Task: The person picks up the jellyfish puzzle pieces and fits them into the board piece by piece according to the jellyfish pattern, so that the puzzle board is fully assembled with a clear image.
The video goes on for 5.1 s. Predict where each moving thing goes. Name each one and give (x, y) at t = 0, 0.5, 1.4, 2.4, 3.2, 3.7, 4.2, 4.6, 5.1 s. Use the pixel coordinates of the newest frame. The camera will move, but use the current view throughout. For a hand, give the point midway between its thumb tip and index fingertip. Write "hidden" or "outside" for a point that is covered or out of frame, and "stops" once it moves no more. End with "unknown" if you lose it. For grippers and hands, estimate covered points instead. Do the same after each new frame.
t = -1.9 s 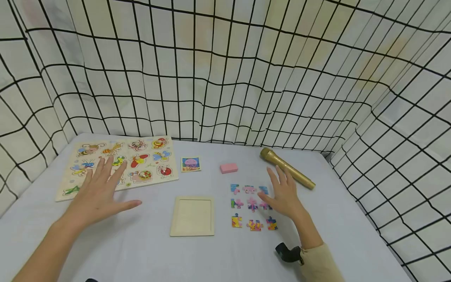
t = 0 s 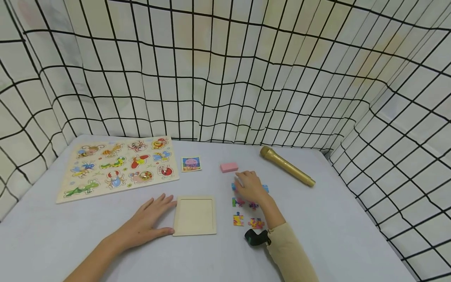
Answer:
blue and pink corner puzzle piece: (235, 187) (235, 186) (235, 186) (222, 190) (200, 202) (193, 202) (192, 200) (187, 203) (185, 203)
right hand: (227, 178) (225, 183) (224, 185) (212, 185) (193, 197) (188, 196) (186, 195) (182, 197) (180, 198)

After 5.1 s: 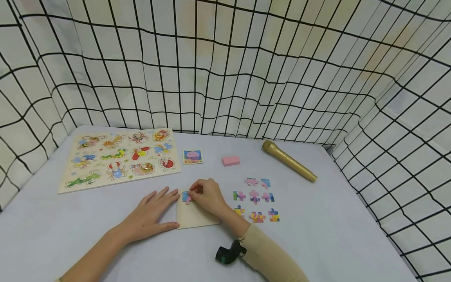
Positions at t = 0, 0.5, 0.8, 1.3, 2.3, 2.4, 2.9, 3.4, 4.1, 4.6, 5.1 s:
right hand: (181, 192) (180, 194) (180, 198) (179, 198) (179, 197) (180, 197) (194, 188) (219, 179) (242, 176) (243, 180) (244, 180)

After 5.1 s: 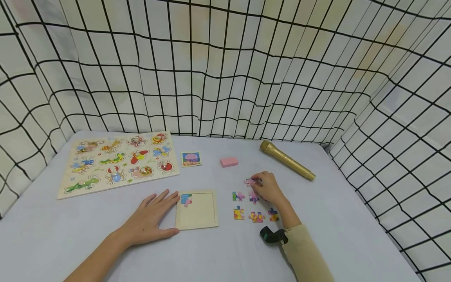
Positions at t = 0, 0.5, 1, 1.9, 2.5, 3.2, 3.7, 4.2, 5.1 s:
pink jellyfish face puzzle piece: (250, 183) (250, 183) (249, 182) (234, 178) (217, 182) (200, 191) (197, 195) stops
right hand: (243, 181) (242, 181) (243, 180) (228, 175) (212, 180) (196, 187) (193, 192) stops

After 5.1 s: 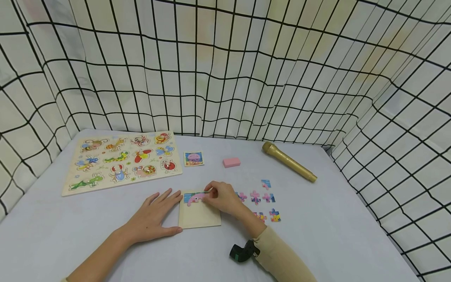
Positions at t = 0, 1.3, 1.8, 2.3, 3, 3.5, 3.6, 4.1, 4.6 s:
right hand: (196, 195) (194, 196) (193, 197) (202, 191) (226, 182) (241, 179) (244, 179) (254, 179) (257, 182)

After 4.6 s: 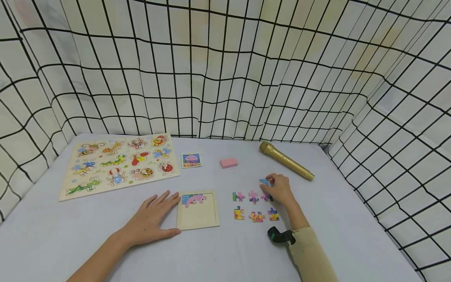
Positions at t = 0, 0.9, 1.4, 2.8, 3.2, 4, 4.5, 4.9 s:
blue and pink corner puzzle piece: (265, 183) (267, 185) (258, 183) (217, 190) (210, 192) (208, 196) stops
right hand: (255, 182) (254, 183) (247, 180) (206, 189) (200, 191) (198, 194) stops

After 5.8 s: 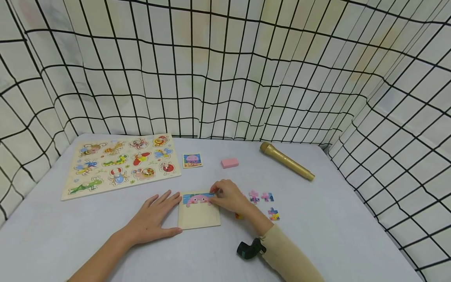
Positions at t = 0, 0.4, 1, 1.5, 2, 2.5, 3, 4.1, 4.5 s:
green and pink edge puzzle piece: hidden hidden (238, 196) (239, 196) (240, 196) (238, 195) (228, 195) (197, 203) (190, 206)
right hand: (202, 196) (212, 193) (226, 192) (229, 195) (230, 196) (229, 193) (220, 192) (190, 199) (183, 201)

